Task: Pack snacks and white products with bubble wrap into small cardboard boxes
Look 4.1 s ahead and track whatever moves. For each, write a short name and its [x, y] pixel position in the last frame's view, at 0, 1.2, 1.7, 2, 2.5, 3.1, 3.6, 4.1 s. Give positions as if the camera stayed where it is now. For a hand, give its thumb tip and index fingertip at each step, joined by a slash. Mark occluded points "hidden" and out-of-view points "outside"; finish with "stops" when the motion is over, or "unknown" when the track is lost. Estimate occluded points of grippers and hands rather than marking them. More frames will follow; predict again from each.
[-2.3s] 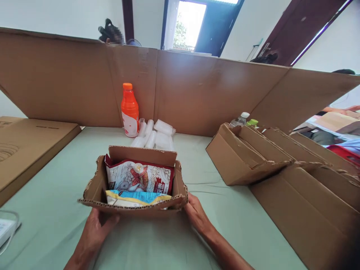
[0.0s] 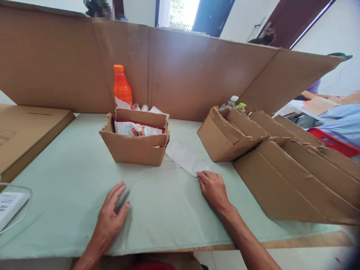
bubble wrap strip: [187, 159] [187, 172] [185, 178] [191, 195] [186, 194] [183, 202] [179, 211] [184, 187]
left hand: [126, 201]/[126, 187] [133, 192]/[133, 179] [167, 227]/[182, 209] [177, 227]/[187, 212] [176, 203]/[177, 182] [172, 208]/[176, 192] [170, 215]/[158, 195] [156, 199]/[154, 180]
right hand: [200, 177]/[196, 174] [209, 203]/[199, 193] [202, 208]/[193, 206] [201, 220]/[194, 220] [192, 219]/[186, 210] [191, 221]/[185, 214] [190, 215]/[184, 213] [192, 190]/[190, 190]

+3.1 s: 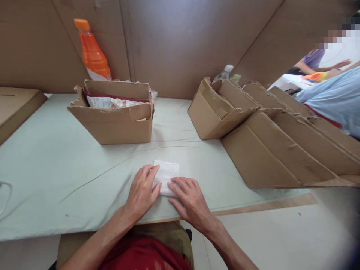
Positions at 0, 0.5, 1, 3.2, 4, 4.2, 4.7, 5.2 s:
small cardboard box with white and blue snack bags: [116, 115] [116, 115] [116, 115] [117, 134] outside outside outside outside
bubble wrap strip: [166, 178] [160, 186] [163, 162] [115, 136] hidden hidden hidden hidden
left hand: [157, 183]/[161, 169] [151, 190]/[143, 173] [136, 176]/[136, 158] [112, 168]/[75, 145] outside outside [76, 138]/[60, 129] [134, 175]/[138, 164]
right hand: [174, 194]/[169, 188] [172, 189]/[167, 187] [171, 164]/[168, 165] [141, 142]/[140, 131] [85, 138]/[80, 138] [85, 138]/[80, 139] [84, 142]/[77, 139] [204, 98]/[207, 88]

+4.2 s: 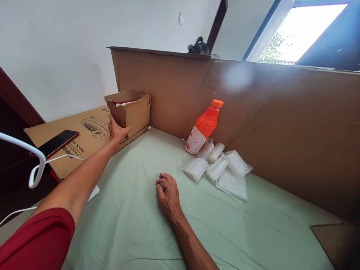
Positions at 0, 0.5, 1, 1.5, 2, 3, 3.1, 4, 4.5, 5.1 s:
small cardboard box with red snack bags: [337, 246] [337, 246] outside outside outside [226, 245] [224, 239] [243, 252] stops
bubble wrap strip: [238, 163] [238, 163] [238, 163] [238, 163] [238, 163] [236, 164] [242, 161] outside outside outside
left hand: [129, 127]/[110, 115] [155, 185]/[147, 167] outside outside/[204, 261] outside unknown
right hand: [158, 186]/[154, 183] [155, 189]/[152, 182] outside outside outside [241, 174]/[241, 168] [257, 173]/[254, 171] outside unknown

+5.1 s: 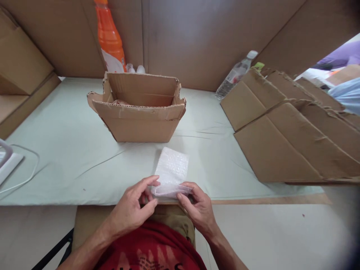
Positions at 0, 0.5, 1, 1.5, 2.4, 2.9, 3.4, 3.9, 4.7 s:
small cardboard box with red snack bags: [141, 110] [141, 110] [141, 110] [141, 110] [145, 107] [143, 109] [143, 108] [146, 112] [131, 127]
bubble wrap strip: [170, 176] [173, 170] [169, 182] [168, 182] [223, 59] [142, 105] [147, 99] [153, 104] [133, 119]
left hand: [152, 196]/[158, 179] [158, 179]/[161, 170] [155, 187]/[163, 175] [154, 182]/[155, 162] [113, 118]/[119, 100] [113, 124]/[119, 110] [100, 126]/[79, 97] [118, 125]/[111, 115] [113, 167]/[78, 136]
right hand: [178, 192]/[178, 188] [175, 199]/[172, 189] [177, 186]/[170, 182] [173, 185]/[175, 180] [214, 80]/[218, 72] [152, 108]/[151, 111] [158, 89]/[151, 84] [168, 125]/[169, 118] [158, 135]/[160, 128]

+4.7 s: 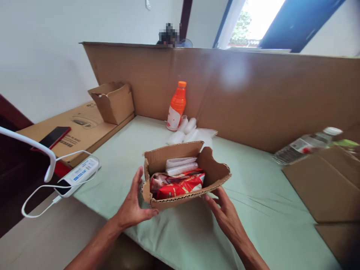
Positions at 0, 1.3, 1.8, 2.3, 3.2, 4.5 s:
small cardboard box with red snack bags: [183, 176] [81, 122] [82, 117] [106, 121] stops
small cardboard box with white product: [342, 244] [342, 244] [342, 244] [342, 244] outside [217, 227]
bubble wrap strip: [181, 166] [82, 112] [83, 107] hidden hidden hidden
right hand: [205, 192]/[204, 183] [106, 128]/[111, 118] [114, 144]/[113, 141] [143, 189]/[138, 182] outside [252, 256]/[233, 237]

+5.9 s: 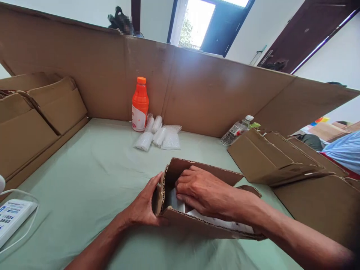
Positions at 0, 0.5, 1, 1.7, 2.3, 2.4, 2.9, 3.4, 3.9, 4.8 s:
small cardboard box with white product: [205, 206] [215, 208] [202, 159] [199, 159] stops
bubble wrap strip: [144, 141] [144, 141] [144, 141] [145, 140] [147, 215] [153, 224] [140, 237] [142, 218] [145, 222] [146, 192]
white product carton: [208, 216] [213, 210] [202, 151] [200, 152] [203, 153] [203, 153] hidden hidden hidden hidden
right hand: [175, 197]/[179, 205] [269, 211]/[256, 206] [228, 176]/[212, 169] [218, 178]/[209, 173] [222, 199]/[220, 185] [205, 229]/[201, 208] [179, 212]/[176, 218] [151, 190]/[145, 177] [171, 231]/[157, 214] [156, 226]/[153, 207]

